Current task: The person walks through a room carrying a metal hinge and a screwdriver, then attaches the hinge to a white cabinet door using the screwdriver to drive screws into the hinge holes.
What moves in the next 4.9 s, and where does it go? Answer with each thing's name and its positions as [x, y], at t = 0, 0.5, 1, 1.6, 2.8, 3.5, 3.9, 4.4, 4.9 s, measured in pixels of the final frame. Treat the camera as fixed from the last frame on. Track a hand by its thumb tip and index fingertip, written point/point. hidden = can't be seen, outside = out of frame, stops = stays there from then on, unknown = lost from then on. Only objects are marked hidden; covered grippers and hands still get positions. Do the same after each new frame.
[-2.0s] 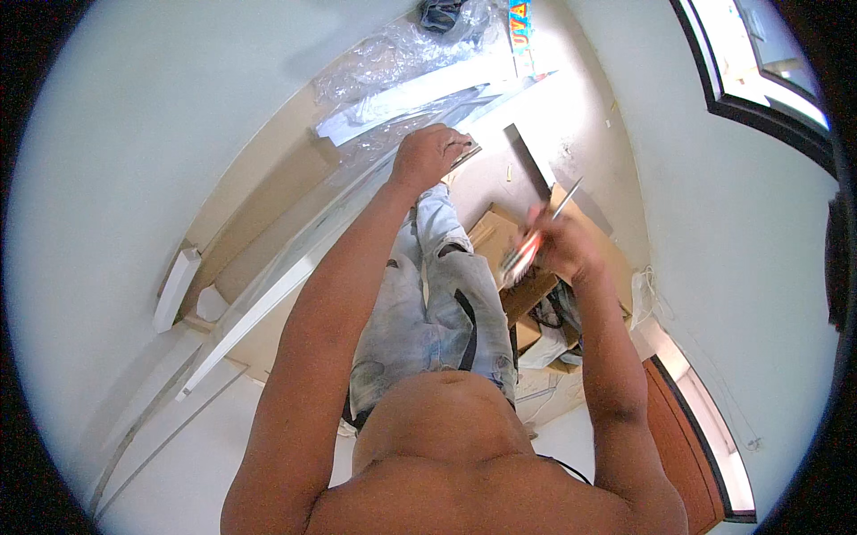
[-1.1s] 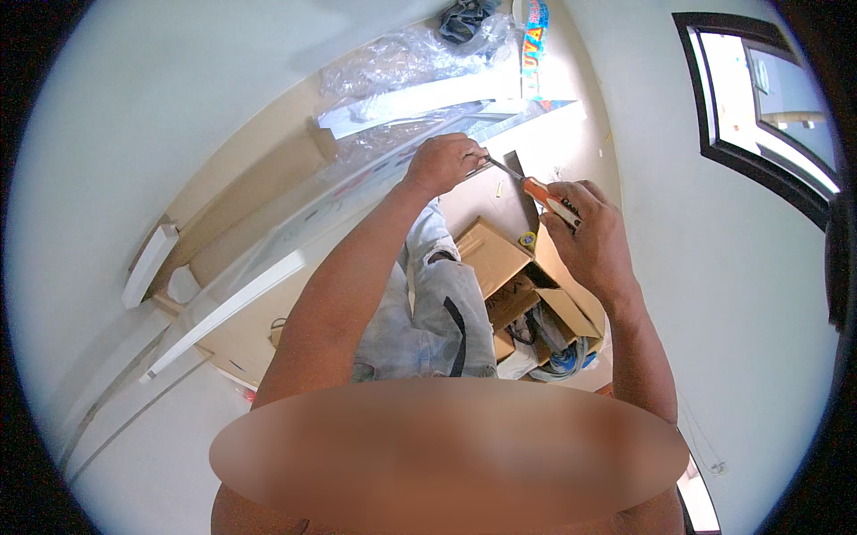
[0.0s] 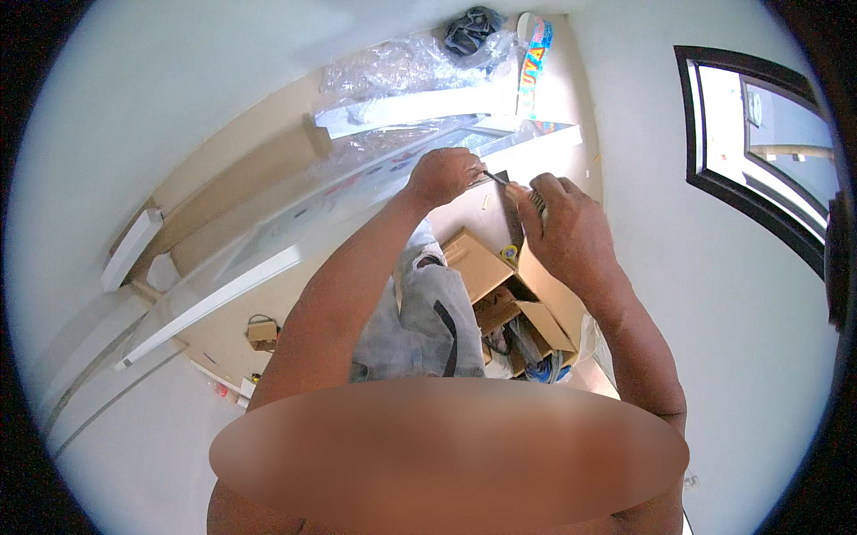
orange-handled screwdriver: [516, 193] [517, 188] [516, 188] [518, 197] [513, 181] [519, 191] [516, 187] [558, 178] [506, 169]
right hand: [526, 215]/[531, 188] [520, 190]/[534, 189] [516, 188]/[531, 189] [596, 172]/[646, 103] [527, 204]/[529, 188] [525, 195]/[535, 180] [527, 182]/[545, 195] [563, 208]/[558, 198] [477, 174]/[479, 178]

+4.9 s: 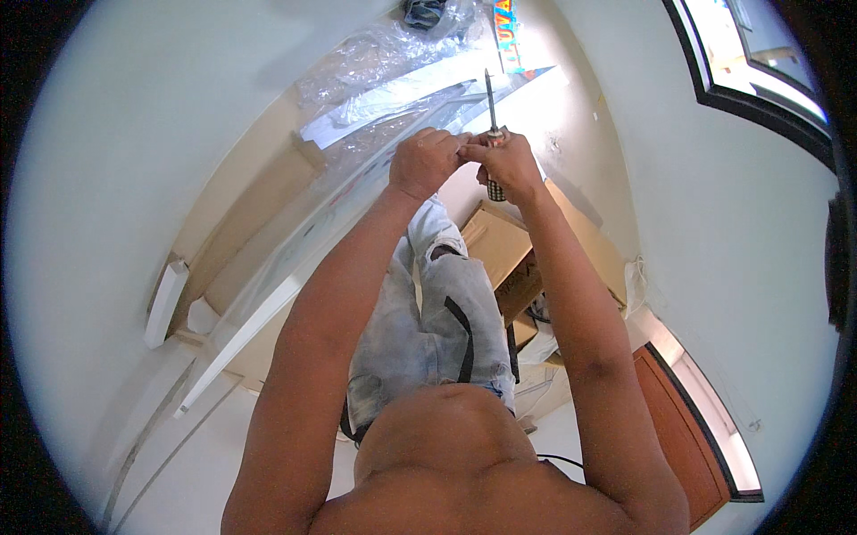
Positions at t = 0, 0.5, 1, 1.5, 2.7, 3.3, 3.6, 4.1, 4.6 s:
orange-handled screwdriver: [494, 136] [483, 134] [473, 128] [518, 153] [491, 142] [490, 134] stops
left hand: [465, 153]/[460, 145] [466, 159]/[459, 140] [459, 154]/[448, 128] [456, 159]/[442, 128] [460, 168]/[447, 139] [463, 162]/[447, 136] [459, 157]/[447, 136] [449, 145]/[452, 136] [448, 150]/[456, 139]
right hand: [463, 151]/[468, 154] [460, 146]/[470, 158] [460, 141]/[469, 141] [495, 146]/[497, 151] [464, 144]/[466, 145] [465, 138]/[465, 141] [459, 137]/[463, 142] [460, 137]/[467, 143] [457, 143]/[470, 143]

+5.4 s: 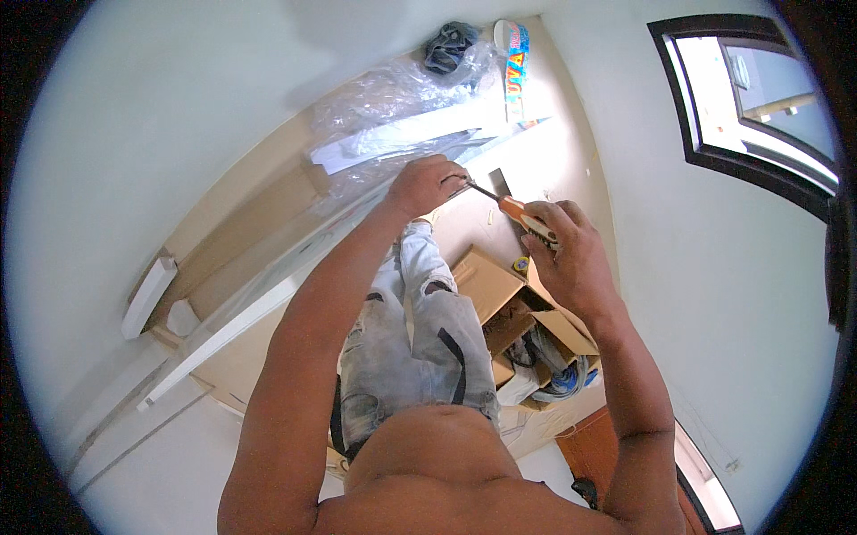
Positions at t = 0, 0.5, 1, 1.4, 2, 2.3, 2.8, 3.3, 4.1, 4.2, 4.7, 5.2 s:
orange-handled screwdriver: [514, 210] [510, 201] [492, 193] [486, 192] [491, 177] [498, 175] [498, 188] [494, 184] [498, 183] [501, 183] [515, 163] [513, 177]
left hand: [459, 182]/[461, 175] [460, 179]/[462, 176] [464, 182]/[465, 177] [465, 179]/[469, 174] [465, 175]/[467, 169] [469, 183]/[471, 176] [472, 184]/[472, 181] [447, 191]/[434, 174] [440, 200]/[422, 190] [439, 198]/[422, 189] [434, 190]/[418, 179] [437, 190]/[421, 177]
right hand: [536, 239]/[537, 213] [535, 230]/[532, 204] [506, 212]/[500, 181] [494, 210]/[499, 184] [503, 196]/[513, 177] [516, 198]/[524, 174] [519, 210]/[525, 178] [517, 209]/[520, 189] [515, 209]/[516, 176] [515, 200]/[520, 176] [526, 191]/[537, 171] [524, 189]/[539, 173]

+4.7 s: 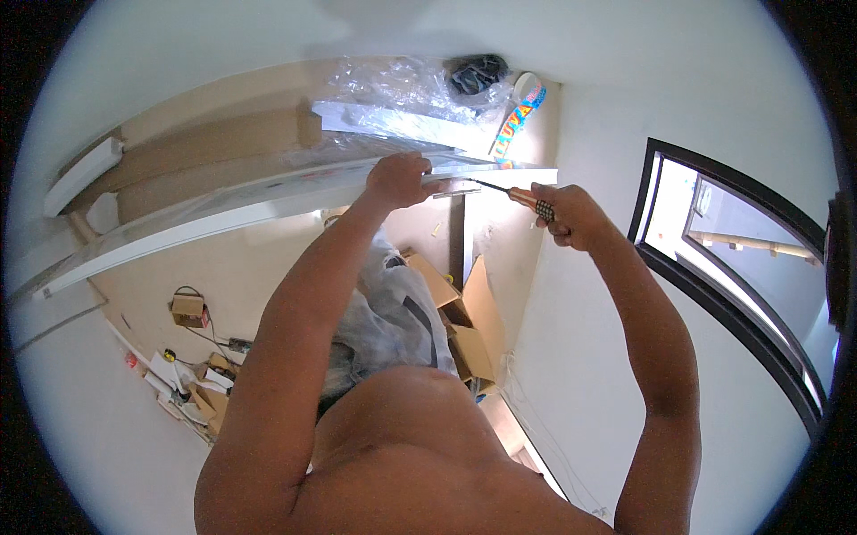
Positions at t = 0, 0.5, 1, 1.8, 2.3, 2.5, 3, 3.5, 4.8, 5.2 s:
orange-handled screwdriver: [522, 198] [519, 208] [514, 197] [507, 211] [520, 209] [507, 215] [507, 211] stops
right hand: [524, 222]/[534, 210] [526, 220]/[538, 213] [528, 216]/[537, 203] [516, 220]/[521, 215] [524, 213]/[520, 219] [520, 228]/[521, 215] [519, 217]/[524, 221] [518, 209]/[523, 221] [514, 215]/[526, 210] [517, 222]/[531, 212]

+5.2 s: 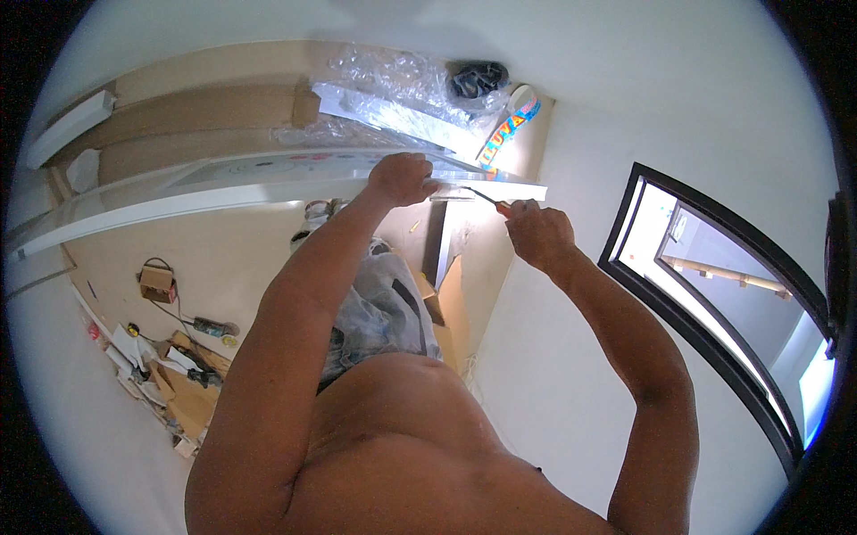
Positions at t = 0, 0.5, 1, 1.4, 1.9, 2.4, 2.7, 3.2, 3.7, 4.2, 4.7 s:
orange-handled screwdriver: [502, 207] [498, 201] [490, 196] [489, 199] [529, 231] [459, 236] [453, 232] [464, 264] [450, 276] [441, 283] [442, 283]
white framed door panel: [312, 179] [314, 177] [307, 168] [300, 172] [306, 170] [302, 162] [302, 163] [301, 163] [267, 165] stops
left hand: [436, 186]/[423, 175] [435, 185]/[418, 175] [431, 183]/[413, 169] [427, 183]/[409, 171] [425, 177]/[413, 163] [418, 172]/[407, 158] [417, 175]/[405, 163] [417, 169]/[404, 161] [366, 145]/[369, 142] [357, 141]/[346, 139] [368, 166]/[337, 152]
right hand: [508, 225]/[523, 217] [506, 216]/[514, 207] [494, 201]/[508, 205] [500, 210]/[502, 205] [516, 244]/[515, 244] [465, 226]/[461, 227] [461, 222]/[456, 219] [466, 258]/[462, 258] [438, 278]/[438, 273] [427, 277]/[423, 284] [430, 275]/[426, 285]

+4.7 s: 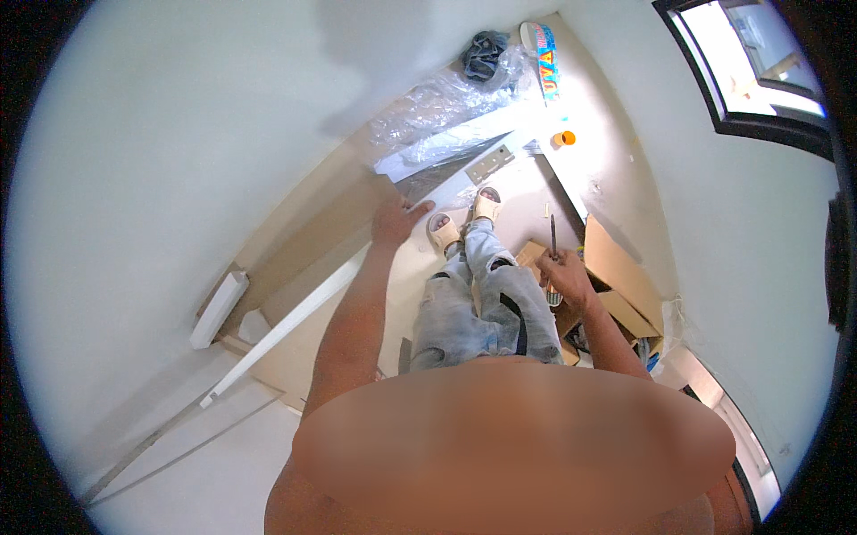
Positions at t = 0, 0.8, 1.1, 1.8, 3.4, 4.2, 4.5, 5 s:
orange-handled screwdriver: [554, 259] [558, 149] [548, 157] [533, 148] [493, 209] [484, 209] [489, 207] [494, 212]
white framed door panel: [367, 254] [395, 230] [408, 214] [458, 175] [453, 202] stops
left hand: [432, 206]/[408, 211] [454, 232]/[428, 213] [431, 237]/[413, 226] [428, 241]/[395, 221] [466, 190]/[462, 181] stops
right hand: [538, 259]/[542, 269] [538, 137]/[546, 159] [530, 146]/[538, 168] [524, 138]/[524, 160] [480, 202]/[478, 207] [476, 205]/[476, 208] [476, 205]/[479, 206] [480, 207]/[483, 208]

